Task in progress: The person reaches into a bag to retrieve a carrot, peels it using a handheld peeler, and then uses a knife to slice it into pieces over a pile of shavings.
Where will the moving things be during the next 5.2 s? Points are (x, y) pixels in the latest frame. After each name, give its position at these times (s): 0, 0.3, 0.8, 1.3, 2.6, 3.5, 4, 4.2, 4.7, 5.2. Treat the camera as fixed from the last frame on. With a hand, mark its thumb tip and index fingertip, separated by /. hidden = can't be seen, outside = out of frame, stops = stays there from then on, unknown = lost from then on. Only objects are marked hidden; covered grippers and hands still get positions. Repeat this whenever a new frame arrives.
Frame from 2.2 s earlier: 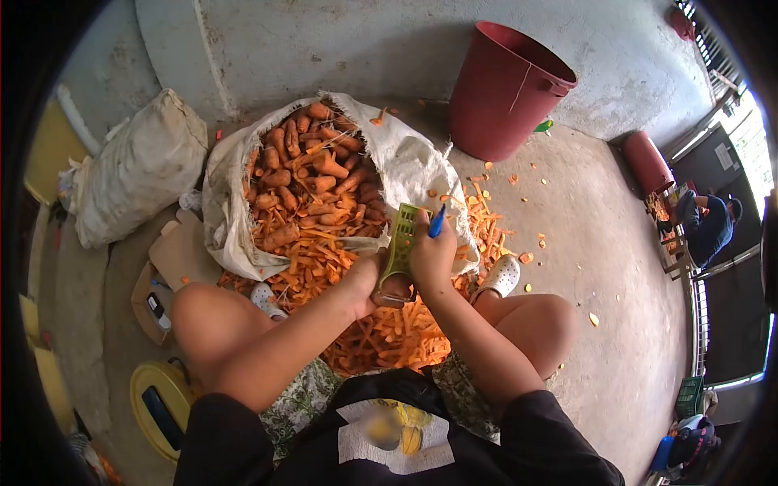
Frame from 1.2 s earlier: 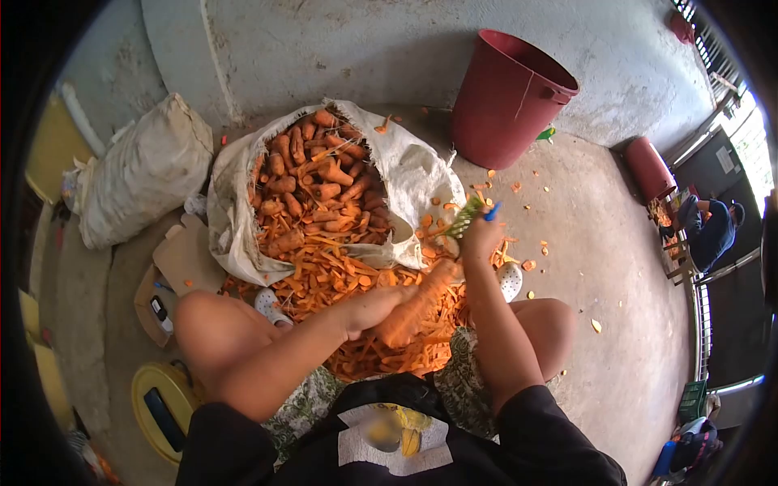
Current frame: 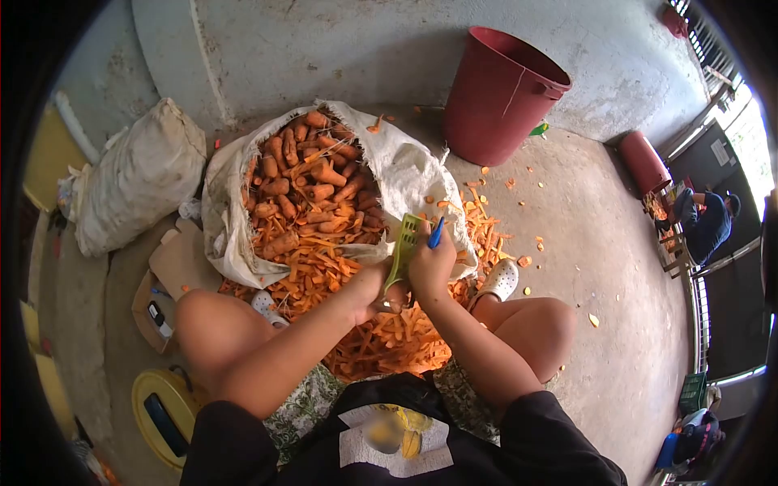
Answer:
long carrot: (394, 289) (419, 289) (387, 268) (386, 267) (374, 252) (411, 288) (388, 256) (384, 251) (405, 281) (389, 258)
green handheld peeler: (402, 255) (473, 219) (429, 238) (395, 258) (436, 261) (457, 220) (450, 258) (438, 291) (437, 273) (406, 294)
blue-handled knife: (438, 227) (509, 210) (479, 208) (437, 219) (440, 215) (493, 205) (456, 217) (417, 247) (428, 235) (421, 229)
left hand: (396, 260)/(409, 272) (416, 279)/(419, 288) (384, 254)/(398, 264) (381, 256)/(400, 258) (383, 261)/(381, 247) (401, 272)/(414, 289) (393, 279)/(387, 257) (389, 274)/(383, 256) (406, 297)/(407, 274) (390, 257)/(385, 239)
right hand: (424, 223)/(421, 232) (497, 204)/(487, 213) (453, 208)/(440, 221) (414, 224)/(409, 241) (435, 228)/(440, 226) (484, 202)/(482, 210) (449, 227)/(449, 230) (428, 263)/(430, 258) (431, 248)/(438, 259) (401, 247)/(391, 248)

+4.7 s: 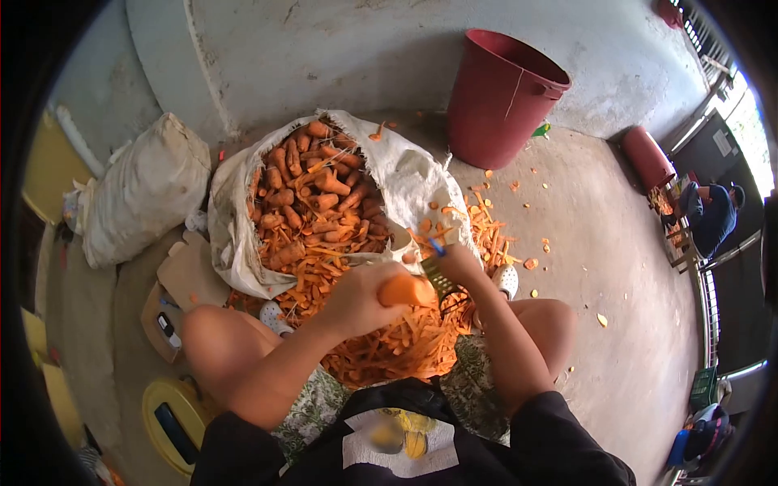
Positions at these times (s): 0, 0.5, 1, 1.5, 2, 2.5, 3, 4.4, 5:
long carrot: (406, 292) (390, 270) (383, 291) (371, 271) (372, 272) (376, 273) (380, 274) hidden hidden
green handheld peeler: (441, 281) (410, 303) (417, 296) (427, 312) (425, 313) (426, 315) (422, 313) (456, 262) (484, 196)
blue-handled knife: (432, 243) (423, 238) (424, 244) (400, 268) (399, 269) (401, 272) (402, 277) (455, 241) (500, 156)
left hand: (407, 307)/(408, 285) (391, 268)/(385, 251) (400, 297)/(396, 271) (388, 280)/(381, 265) (390, 281)/(383, 269) (392, 283)/(385, 263) (390, 287)/(387, 264) (361, 301)/(359, 271) (354, 296)/(347, 279)
right hand: (435, 256)/(441, 267) (403, 257)/(393, 258) (412, 254)/(417, 258) (413, 280)/(418, 276) (411, 281)/(416, 278) (411, 284)/(416, 281) (415, 285)/(414, 277) (453, 249)/(450, 258) (487, 167)/(485, 159)

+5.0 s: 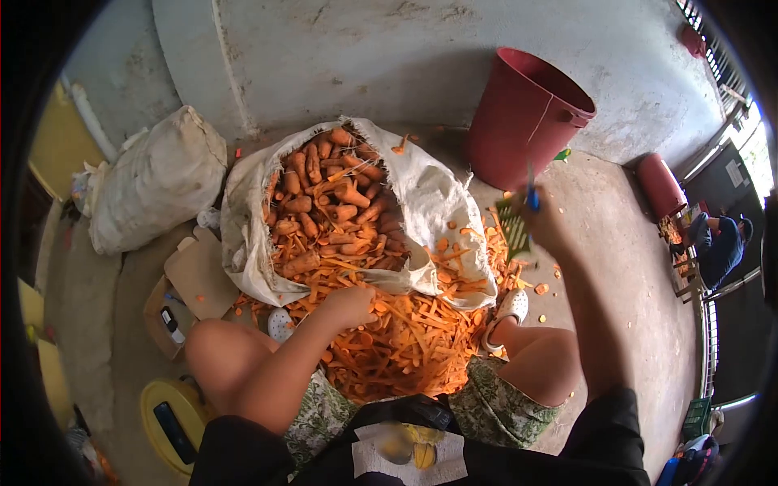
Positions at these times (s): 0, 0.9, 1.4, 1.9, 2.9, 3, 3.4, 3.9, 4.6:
thick carrot: (350, 194) (361, 191) (362, 192) (395, 196) (417, 306) (420, 303) (424, 309) (444, 333) (421, 318)
green handheld peeler: (513, 231) (495, 272) (495, 268) (484, 257) (465, 261) (462, 258) (438, 275) (467, 253) (434, 277)
blue-handled knife: (532, 192) (492, 256) (492, 254) (500, 225) (507, 228) (505, 228) (482, 234) (498, 233) (465, 247)
left hand: (374, 319)/(367, 301) (359, 197)/(361, 191) (362, 202)/(353, 189) (385, 175)/(412, 187) (412, 273)/(435, 285) (418, 277)/(438, 289) (423, 276)/(443, 287) (447, 306)/(458, 326) (418, 289)/(436, 301)
right hand: (519, 202)/(517, 194) (494, 260)/(496, 257) (493, 258)/(495, 255) (487, 236)/(488, 239) (479, 234)/(462, 234) (479, 233)/(463, 234) (455, 240)/(450, 251) (489, 233)/(483, 245) (449, 248)/(452, 258)

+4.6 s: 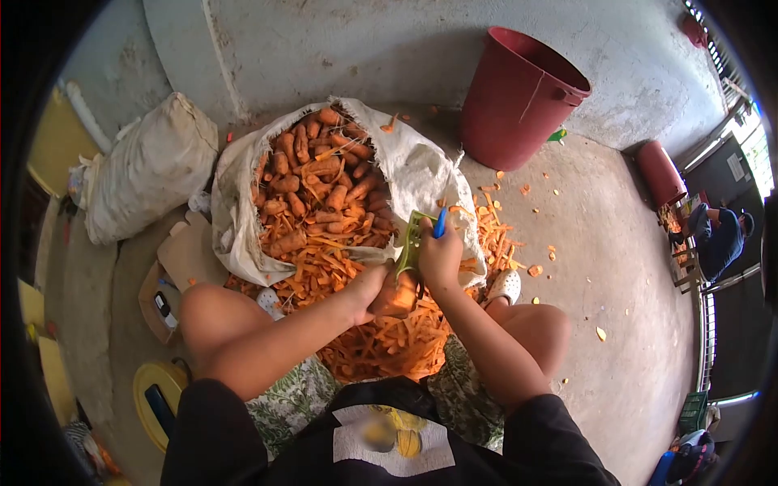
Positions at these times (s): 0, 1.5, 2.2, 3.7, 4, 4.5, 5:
thick carrot: (396, 292) (391, 278) (390, 279) (378, 269) (383, 285) (409, 309) (394, 290)
green handheld peeler: (410, 249) (408, 252) (428, 235) (436, 234) (405, 252) (468, 225) (403, 260)
blue-handled knife: (442, 217) (455, 215) (478, 201) (472, 209) (454, 211) (506, 206) (445, 220)
left hand: (393, 261)/(412, 274) (389, 248)/(411, 257) (387, 253)/(407, 266) (379, 245)/(393, 256) (389, 256)/(406, 268) (415, 280)/(422, 300) (389, 257)/(409, 269)
right hand: (425, 219)/(429, 230) (429, 218)/(423, 228) (451, 205)/(440, 217) (454, 203)/(450, 215) (425, 214)/(417, 227) (490, 201)/(483, 215) (423, 221)/(417, 238)

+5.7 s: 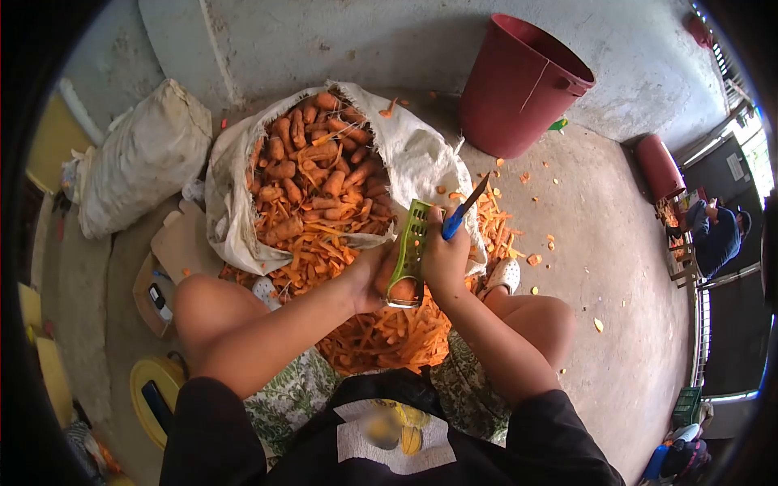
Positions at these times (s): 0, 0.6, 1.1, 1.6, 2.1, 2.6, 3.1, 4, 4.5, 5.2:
thick carrot: (396, 275) (397, 272) (416, 306) (399, 292) (396, 282) (406, 284) (413, 297) (399, 285) (416, 304) (397, 291)
green handheld peeler: (411, 249) (439, 224) (469, 208) (410, 247) (421, 243) (467, 209) (458, 214) (459, 212) (450, 215) (405, 251)
blue-handled knife: (463, 209) (495, 193) (506, 192) (452, 214) (475, 205) (517, 188) (495, 196) (509, 187) (486, 195) (440, 218)
left hand: (395, 241)/(418, 251) (393, 237)/(416, 253) (412, 268)/(423, 287) (394, 250)/(417, 264) (397, 245)/(418, 257) (403, 255)/(423, 269) (414, 270)/(427, 288) (402, 255)/(419, 276) (417, 280)/(425, 299) (395, 255)/(414, 266)
right hand: (434, 211)/(428, 224) (466, 193)/(452, 205) (490, 184)/(482, 196) (435, 208)/(431, 223) (449, 204)/(436, 218) (494, 184)/(481, 198) (484, 192)/(475, 206) (488, 186)/(474, 199) (473, 193)/(463, 204) (425, 215)/(424, 226)

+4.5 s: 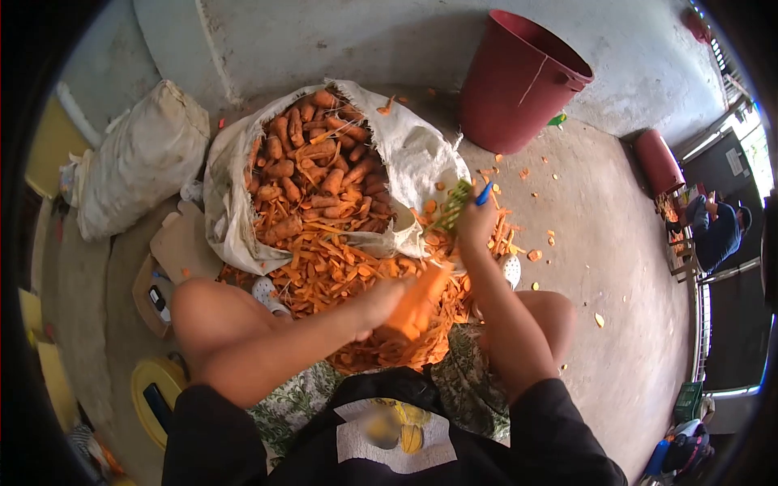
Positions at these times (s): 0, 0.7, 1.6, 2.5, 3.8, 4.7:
thick carrot: (417, 301) (397, 289) (385, 235) (401, 250) (380, 217) (380, 224)
green handheld peeler: (450, 211) (405, 248) (426, 273) (410, 294) (410, 285) (407, 279)
blue-handled knife: (486, 191) (440, 215) (408, 228) (416, 212) (394, 233) (399, 230)
left hand: (418, 277)/(426, 297) (394, 252)/(414, 263) (393, 262)/(382, 229) (414, 272)/(411, 236) (373, 243)/(359, 201) (373, 248)/(365, 214)
right hand: (472, 189)/(463, 200) (425, 212)/(424, 223) (421, 246)/(422, 239) (390, 242)/(378, 234) (407, 252)/(414, 252) (405, 249)/(416, 259)

